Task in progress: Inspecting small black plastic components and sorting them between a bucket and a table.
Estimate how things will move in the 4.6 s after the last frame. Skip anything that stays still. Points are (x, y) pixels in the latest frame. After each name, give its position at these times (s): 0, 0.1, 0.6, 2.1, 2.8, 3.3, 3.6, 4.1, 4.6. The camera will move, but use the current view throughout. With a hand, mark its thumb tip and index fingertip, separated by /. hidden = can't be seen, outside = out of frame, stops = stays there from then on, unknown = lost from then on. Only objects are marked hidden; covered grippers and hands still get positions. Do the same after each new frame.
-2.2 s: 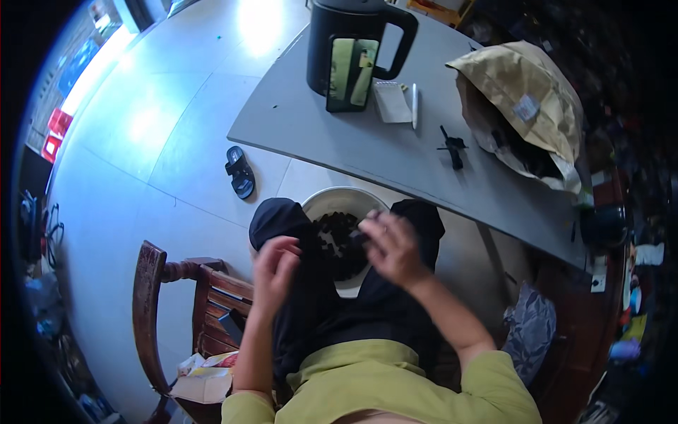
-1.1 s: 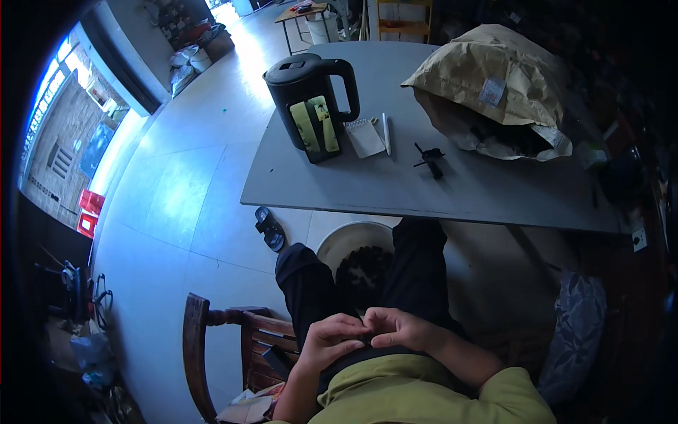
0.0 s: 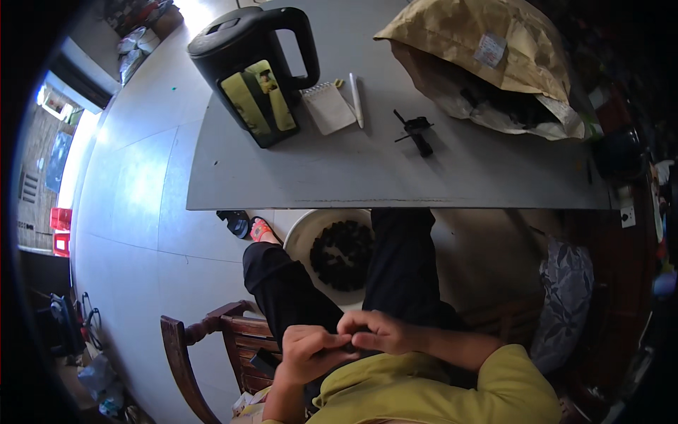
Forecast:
small black plastic component: (350, 346) (355, 361) (355, 374) hidden hidden hidden hidden hidden hidden
small black plastic component: (417, 124) (417, 124) (417, 124) (353, 295) (345, 307) (345, 298) (351, 311) (357, 368) hidden
left hand: (358, 352)/(348, 338) (354, 372)/(345, 355) (356, 383)/(351, 366) (325, 293)/(326, 288) (343, 313)/(334, 300) (351, 316)/(338, 293) (355, 327)/(334, 308) (358, 374)/(353, 359) (361, 355)/(352, 334)
right hand: (353, 333)/(344, 337) (365, 362)/(346, 363) (362, 380)/(360, 370) (373, 288)/(351, 280) (343, 311)/(348, 299) (347, 292)/(348, 287) (363, 293)/(347, 301) (362, 373)/(364, 362) (368, 304)/(365, 289)

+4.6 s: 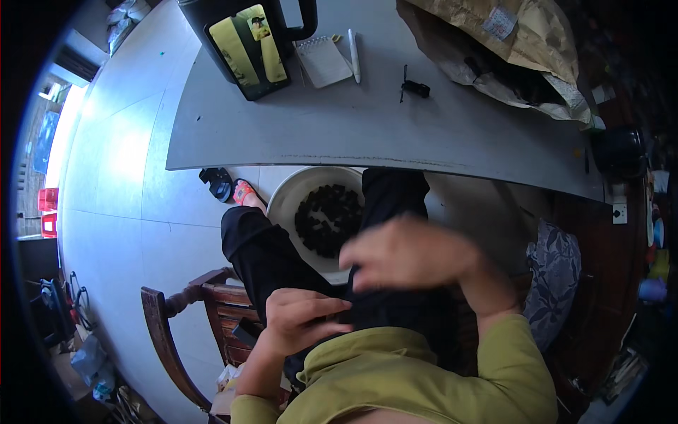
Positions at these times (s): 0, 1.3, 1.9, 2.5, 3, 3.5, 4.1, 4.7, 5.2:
small black plastic component: (416, 89) (327, 272) (332, 324) (338, 366) (322, 321) (320, 298) (355, 278) (335, 314) (328, 292)
bunch of black plastic components: hidden hidden hidden hidden hidden hidden hidden (399, 64) (385, 73)
left hand: (350, 329)/(341, 305) (335, 278)/(329, 263) (351, 302)/(346, 276) (346, 354)/(345, 339) (333, 320)/(323, 300) (308, 299)/(309, 286) (327, 285)/(328, 275) (323, 305)/(327, 291) (326, 279)/(327, 267)
right hand: (360, 271)/(357, 255) (342, 269)/(343, 258) (353, 264)/(344, 273) (354, 352)/(332, 346) (355, 268)/(354, 253) (513, 85)/(521, 75) (482, 75)/(498, 65) (383, 87)/(388, 55) (425, 107)/(419, 96)

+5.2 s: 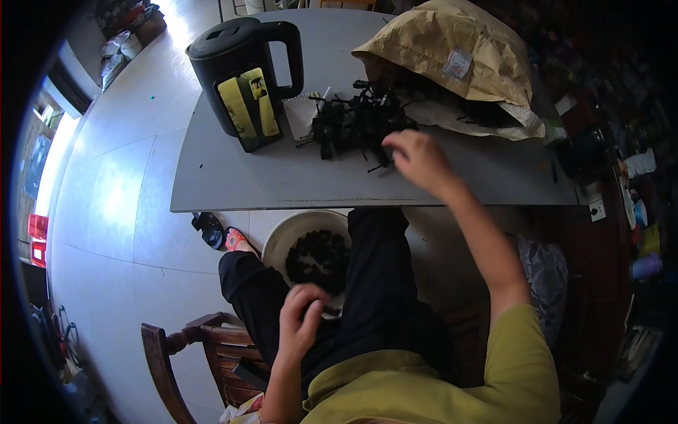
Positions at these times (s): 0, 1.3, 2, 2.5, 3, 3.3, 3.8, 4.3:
small black plastic component: hidden (334, 310) (341, 346) (345, 370) (344, 373) (310, 338) hidden hidden
left hand: (323, 306)/(323, 296) (344, 323)/(335, 307) (351, 330)/(334, 317) (348, 379)/(347, 364) (345, 378)/(342, 364) (331, 340)/(324, 327) (333, 324)/(328, 329) (309, 298)/(301, 268)
right hand: (395, 150)/(390, 141) (341, 303)/(336, 298) (340, 311)/(331, 307) (354, 371)/(345, 373) (348, 376)/(349, 361) (332, 192)/(333, 176) (372, 132)/(368, 119) (347, 238)/(334, 230)

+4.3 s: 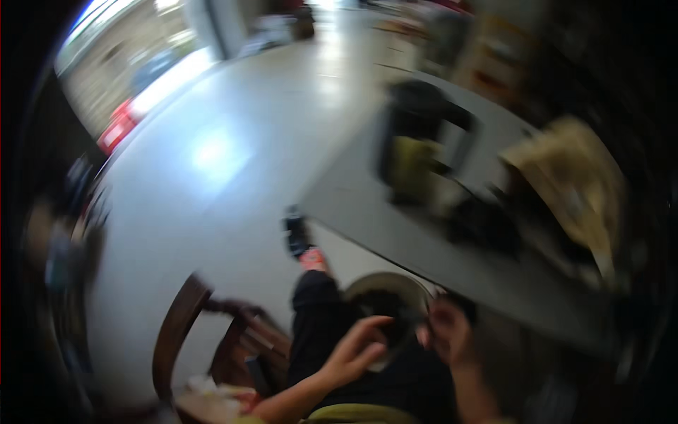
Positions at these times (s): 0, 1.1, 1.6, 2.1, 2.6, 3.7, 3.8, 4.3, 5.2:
small black plastic component: (418, 320) hidden (399, 361) (409, 366) hidden hidden hidden hidden hidden
left hand: (387, 346)/(394, 320) (401, 373)/(395, 366) (397, 371)/(395, 364) (401, 378)/(402, 363) (390, 414)/(397, 402) (391, 382)/(398, 378) (392, 381)/(393, 379) (396, 380)/(386, 380) (398, 383)/(391, 381)
right hand: (443, 315)/(435, 304) (412, 357)/(411, 351) (410, 353)/(412, 349) (428, 353)/(405, 356) (394, 411)/(386, 404) (477, 250)/(478, 237) (479, 250)/(479, 238) (482, 250)/(483, 236) (486, 250)/(487, 234)

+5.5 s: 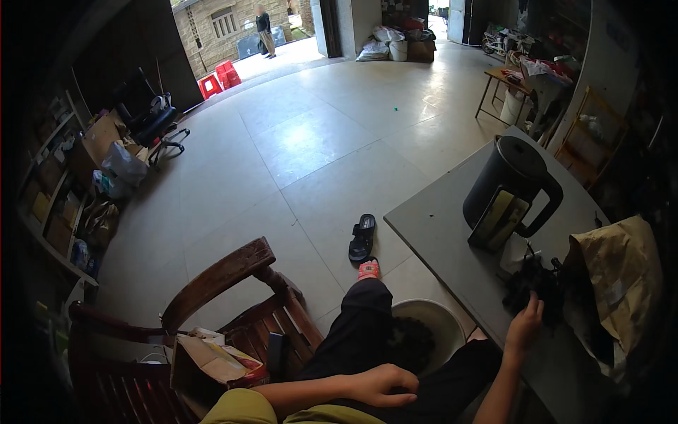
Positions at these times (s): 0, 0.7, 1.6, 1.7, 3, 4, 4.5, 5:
small black plastic component: hidden (552, 297) (437, 369) (435, 370) hidden hidden hidden (418, 392)
left hand: (413, 399)/(406, 395) (419, 385)/(415, 386) (425, 371)/(437, 348) (425, 372)/(437, 352) (431, 383)/(438, 376) (418, 383)/(439, 364) (412, 389)/(435, 371) (414, 393)/(437, 377)
right hand: (530, 306)/(534, 293) (558, 293)/(562, 283) (452, 362)/(449, 358) (453, 361)/(448, 357) (444, 369)/(438, 360) (431, 379)/(433, 371) (424, 383)/(430, 383) (430, 380)/(426, 381)

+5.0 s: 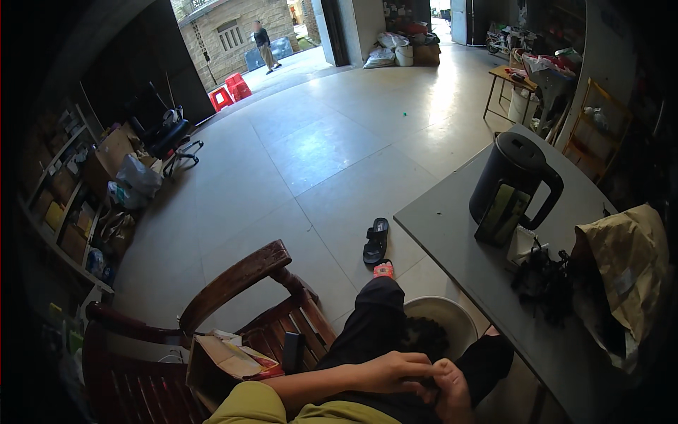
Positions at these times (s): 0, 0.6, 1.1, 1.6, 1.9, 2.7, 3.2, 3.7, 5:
small black plastic component: (428, 384) (414, 394) hidden hidden hidden hidden hidden hidden hidden
small black plastic component: hidden hidden hidden hidden (537, 295) (438, 370) (437, 375) (436, 378) hidden
left hand: (424, 385)/(446, 368) (414, 406)/(421, 395) (401, 413)/(413, 401) (418, 382)/(418, 387) (423, 376)/(420, 380) (432, 377)/(441, 365) (435, 371)/(440, 369) (428, 385)/(445, 366) (415, 405)/(423, 396)
right hand: (439, 372)/(436, 374) (436, 393)/(421, 389) (404, 412)/(401, 407) (529, 312)/(530, 299) (537, 298)/(540, 284) (466, 361)/(441, 346) (442, 367)/(439, 352) (443, 379)/(442, 372) (420, 401)/(408, 399)

